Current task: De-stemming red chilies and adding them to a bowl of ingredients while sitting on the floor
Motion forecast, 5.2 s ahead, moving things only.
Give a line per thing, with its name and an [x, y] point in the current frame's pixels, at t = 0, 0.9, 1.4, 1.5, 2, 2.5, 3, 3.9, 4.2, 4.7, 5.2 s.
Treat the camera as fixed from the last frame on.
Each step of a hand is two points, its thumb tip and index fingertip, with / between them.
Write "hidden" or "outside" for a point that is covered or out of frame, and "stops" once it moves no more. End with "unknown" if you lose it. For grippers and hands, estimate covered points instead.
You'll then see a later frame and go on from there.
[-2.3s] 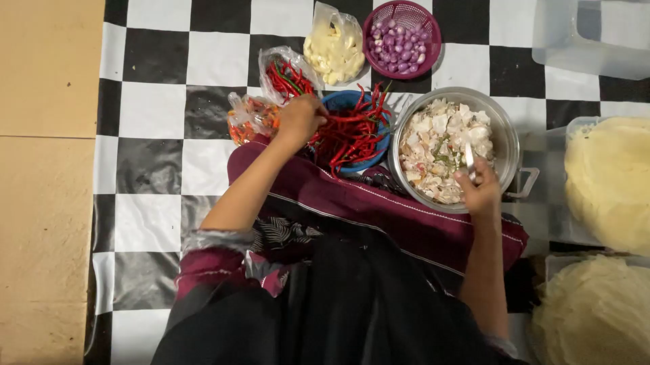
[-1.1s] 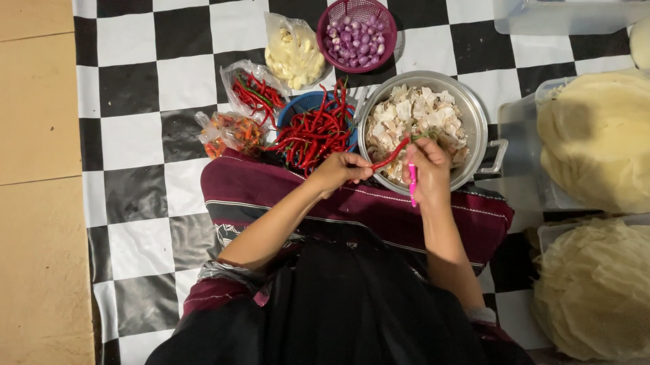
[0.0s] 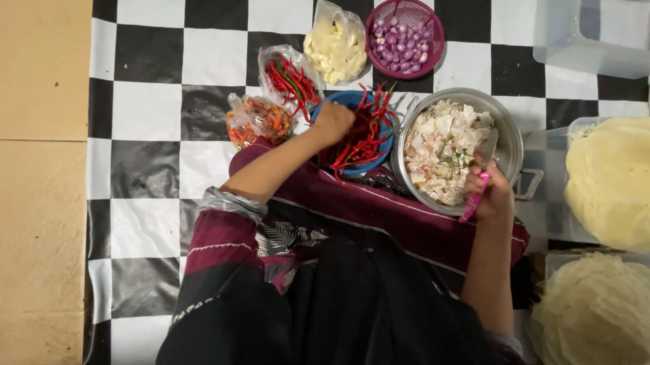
pink-handled knife: [483, 176] [438, 184] [479, 178] [485, 181] [477, 177] [463, 176] [434, 182] [481, 177] [489, 175] [480, 177] [446, 189]
long red chili: hidden [412, 154] [396, 130] [352, 99] hidden hidden hidden hidden hidden hidden hidden
long red chili: hidden hidden hidden hidden hidden [351, 99] [408, 132] [339, 96] [297, 78] hidden hidden
long red chili: hidden hidden hidden hidden hidden hidden hidden hidden hidden [340, 121] [408, 112]
left hand: [343, 118]/[343, 123] [410, 156]/[407, 152] [388, 128]/[394, 126] [335, 95]/[336, 96] [349, 123]/[345, 123] [349, 96]/[347, 88] [408, 133]/[404, 124] [331, 91]/[330, 86] [291, 64]/[289, 76] [327, 125]/[329, 119] [378, 103]/[375, 109]
right hand: [491, 162]/[476, 156] [436, 173]/[436, 152] [490, 161]/[476, 156] [498, 162]/[484, 169] [486, 163]/[466, 154] [471, 162]/[459, 150] [434, 171]/[440, 145] [489, 164]/[474, 154] [498, 158]/[480, 151] [489, 163]/[477, 149] [446, 178]/[443, 154]

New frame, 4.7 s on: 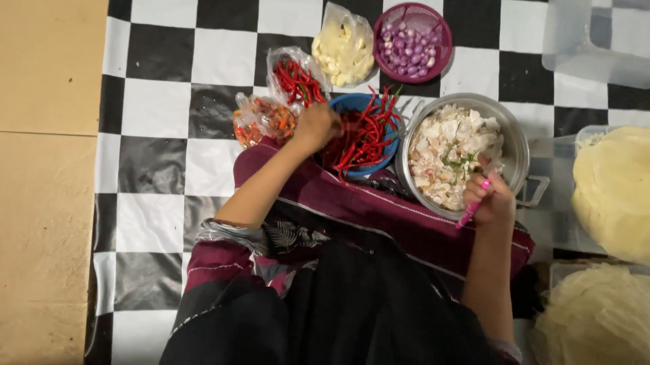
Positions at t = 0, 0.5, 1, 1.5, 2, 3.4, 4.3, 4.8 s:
pink-handled knife: [484, 184] [450, 194] [458, 179] [461, 176] [484, 177] [461, 191] [448, 189] [467, 182]
long red chili: [345, 124] [413, 116] [435, 136] [454, 168] [316, 85] hidden hidden hidden
long red chili: hidden hidden hidden hidden hidden [355, 113] [418, 142] [412, 150]
left hand: [333, 127]/[335, 122] [384, 107]/[381, 112] [407, 133]/[403, 139] [439, 183]/[449, 183] [307, 74]/[301, 73] [362, 124]/[360, 123] [436, 154]/[433, 142] [415, 151]/[416, 138]
right hand: [494, 169]/[483, 155] [450, 184]/[447, 159] [464, 169]/[478, 149] [481, 153]/[471, 173] [494, 164]/[478, 158] [468, 170]/[462, 156] [452, 180]/[451, 161] [476, 168]/[463, 162]

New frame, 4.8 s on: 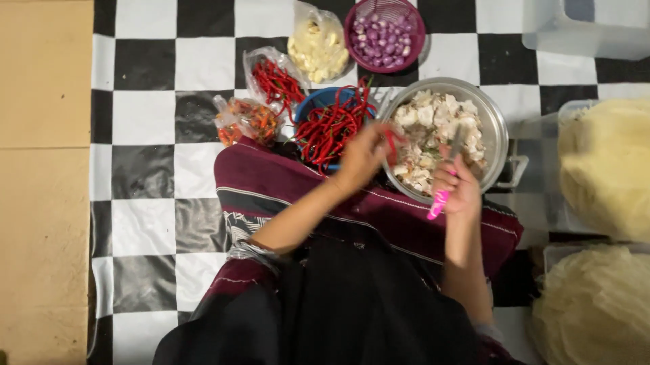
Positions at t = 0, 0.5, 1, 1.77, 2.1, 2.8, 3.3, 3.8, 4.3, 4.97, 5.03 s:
pink-handled knife: [450, 169] [473, 170] [457, 171] [436, 171] [445, 171] [470, 171] [465, 170] [437, 169] [438, 175] [442, 170] [440, 169]
long red chili: [390, 140] [295, 81] hidden hidden hidden hidden hidden hidden hidden hidden hidden
long red chili: hidden hidden [344, 89] [404, 122] [418, 168] [291, 81] hidden hidden hidden hidden hidden
long red chili: hidden hidden hidden hidden hidden hidden hidden [378, 108] [415, 144] [420, 152] [420, 154]
left hand: [392, 141]/[393, 128] [290, 75]/[270, 72] [351, 102]/[346, 99] [417, 124]/[414, 124] [436, 160]/[443, 155] [297, 67]/[285, 79] [328, 113]/[325, 110] [380, 106]/[377, 105] [418, 151]/[420, 139] [417, 162]/[423, 152] [417, 162]/[424, 153]
right hand: [457, 154]/[445, 149] [483, 153]/[463, 147] [463, 155]/[453, 144] [440, 161]/[441, 139] [457, 149]/[447, 168] [476, 160]/[467, 147] [469, 155]/[466, 143] [442, 156]/[447, 132] [441, 161]/[451, 134] [445, 156]/[443, 153] [444, 154]/[442, 160]

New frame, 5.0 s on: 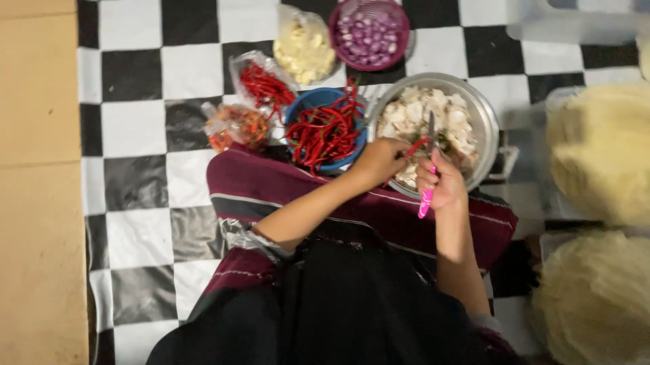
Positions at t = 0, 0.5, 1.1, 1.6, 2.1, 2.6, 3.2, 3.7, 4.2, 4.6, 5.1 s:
pink-handled knife: [431, 165] [403, 151] [473, 173] [455, 168] [441, 170] [428, 170] [430, 169] [469, 177] [460, 182] [452, 150] [407, 165]
long red chili: [410, 151] [382, 145] [280, 86] hidden hidden hidden hidden hidden hidden hidden hidden
long red chili: hidden hidden hidden hidden [328, 84] [391, 118] [402, 135] [295, 79] hidden hidden hidden
left hand: [407, 160]/[414, 150] [381, 151]/[384, 142] [272, 73]/[274, 75] [311, 119]/[313, 123] [331, 94]/[328, 83] [398, 124]/[396, 113] [409, 135]/[413, 125] [285, 80]/[287, 85] [276, 76]/[283, 70] [319, 112]/[321, 112] [367, 112]/[367, 97]
right hand: [434, 150]/[432, 157] [406, 136]/[403, 146] [478, 153]/[476, 154] [459, 152]/[452, 150] [443, 153]/[445, 140] [429, 163]/[431, 138] [435, 153]/[432, 147] [477, 159]/[464, 149] [454, 156]/[453, 153] [437, 151]/[444, 160] [403, 155]/[406, 129]

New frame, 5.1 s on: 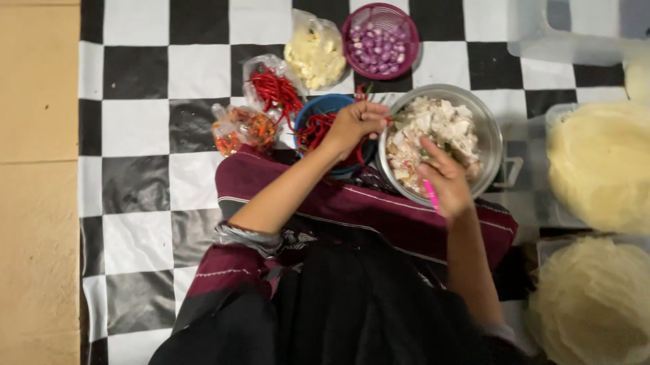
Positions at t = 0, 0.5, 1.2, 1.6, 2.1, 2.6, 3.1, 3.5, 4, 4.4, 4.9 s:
pink-handled knife: [426, 178] [433, 176] [477, 188] [478, 184] [473, 183] [428, 174] [443, 175] [444, 177] [442, 175] [477, 184] [463, 177]
long red chili: [374, 122] [393, 165] hidden hidden hidden hidden hidden hidden hidden hidden hidden
long red chili: hidden hidden hidden hidden hidden [387, 112] [419, 133] [423, 136] [434, 172] [297, 99] hidden
left hand: [384, 124]/[384, 109] [421, 154]/[422, 144] [312, 94]/[311, 95] [299, 86]/[304, 86] [338, 102]/[341, 99] [392, 115]/[388, 108] [417, 132]/[408, 127] [423, 136]/[413, 130] [438, 170]/[443, 166] [310, 83]/[310, 83] [283, 91]/[291, 67]
right hand: [423, 168]/[426, 143] [432, 169]/[437, 149] [479, 171]/[472, 164] [483, 169]/[477, 164] [473, 166]/[467, 157] [429, 166]/[427, 142] [447, 169]/[445, 146] [448, 169]/[447, 149] [445, 158]/[445, 164] [483, 169]/[471, 167] [458, 163]/[460, 166]

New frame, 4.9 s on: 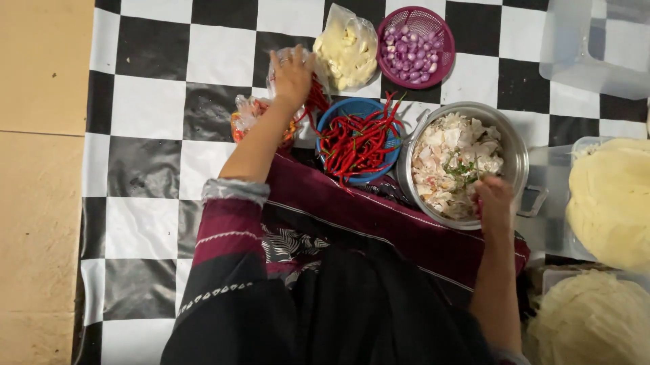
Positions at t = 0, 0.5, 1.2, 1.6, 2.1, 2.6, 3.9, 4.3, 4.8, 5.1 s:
pink-handled knife: [479, 198] [490, 191] [446, 203] [464, 198] [486, 205] [491, 203] [452, 203] [451, 202] [469, 193] [483, 203]
long red chili: hidden hidden [424, 166] [439, 176] [389, 144] [306, 76] hidden hidden hidden hidden
long red chili: hidden hidden hidden hidden hidden hidden [404, 142] [429, 169] [436, 183] [321, 98]
left hand: [303, 85]/[315, 62] [361, 135]/[356, 130] [421, 175]/[421, 161] [433, 185]/[433, 177] [383, 130]/[380, 140] [302, 84]/[310, 76] [412, 138]/[413, 130] [434, 171]/[444, 161] [433, 181]/[441, 176] [328, 80]/[332, 81]
right hand: [476, 182]/[478, 186] [479, 195]/[485, 205] [446, 192]/[451, 165] [467, 189]/[462, 176] [492, 187]/[477, 177] [494, 190]/[484, 183] [455, 187]/[456, 166] [451, 187]/[456, 167] [476, 175]/[466, 169] [488, 188]/[473, 181]

